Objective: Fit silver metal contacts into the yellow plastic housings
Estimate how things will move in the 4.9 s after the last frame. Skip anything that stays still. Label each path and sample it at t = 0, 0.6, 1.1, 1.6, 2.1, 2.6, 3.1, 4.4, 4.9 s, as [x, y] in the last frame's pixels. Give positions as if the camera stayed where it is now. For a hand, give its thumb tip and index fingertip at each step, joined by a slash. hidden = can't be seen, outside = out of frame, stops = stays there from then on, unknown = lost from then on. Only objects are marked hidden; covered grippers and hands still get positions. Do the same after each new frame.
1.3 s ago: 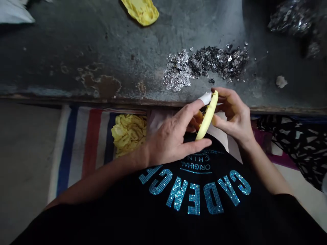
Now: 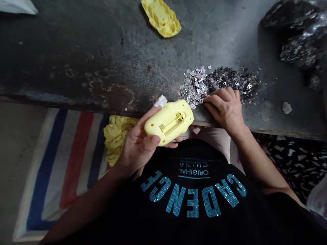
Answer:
yellow plastic housing: [169, 122] [204, 135] [208, 141] [207, 140] [205, 139] [206, 140] [219, 148] hidden hidden
yellow plastic housing: [161, 18] [161, 18] [161, 18] [161, 18] [161, 18] [161, 18] [161, 18] [159, 15] [170, 53]
small silver metal contact: hidden [222, 129] [221, 134] [217, 134] [213, 135] [214, 133] hidden hidden hidden
left hand: [155, 135]/[161, 108] [197, 145]/[201, 118] [207, 156]/[206, 121] [209, 159]/[207, 124] [204, 152]/[205, 121] [210, 157]/[207, 122] [228, 176]/[232, 135] [115, 150]/[112, 141] [136, 99]/[138, 81]
right hand: [205, 102]/[204, 101] [221, 134]/[224, 131] [223, 136]/[221, 133] [218, 134]/[218, 134] [222, 134]/[221, 135] [221, 139]/[214, 135] [218, 142]/[220, 123] [176, 48]/[174, 32] [194, 45]/[198, 65]

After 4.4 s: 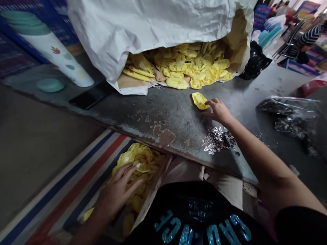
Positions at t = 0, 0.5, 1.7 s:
yellow plastic housing: [200, 101] [209, 124] [237, 175]
left hand: [140, 176]/[140, 167] [187, 142]/[184, 130] [227, 186]/[223, 166]
right hand: [205, 113]/[205, 106] [221, 121]/[220, 128] [250, 185]/[238, 172]

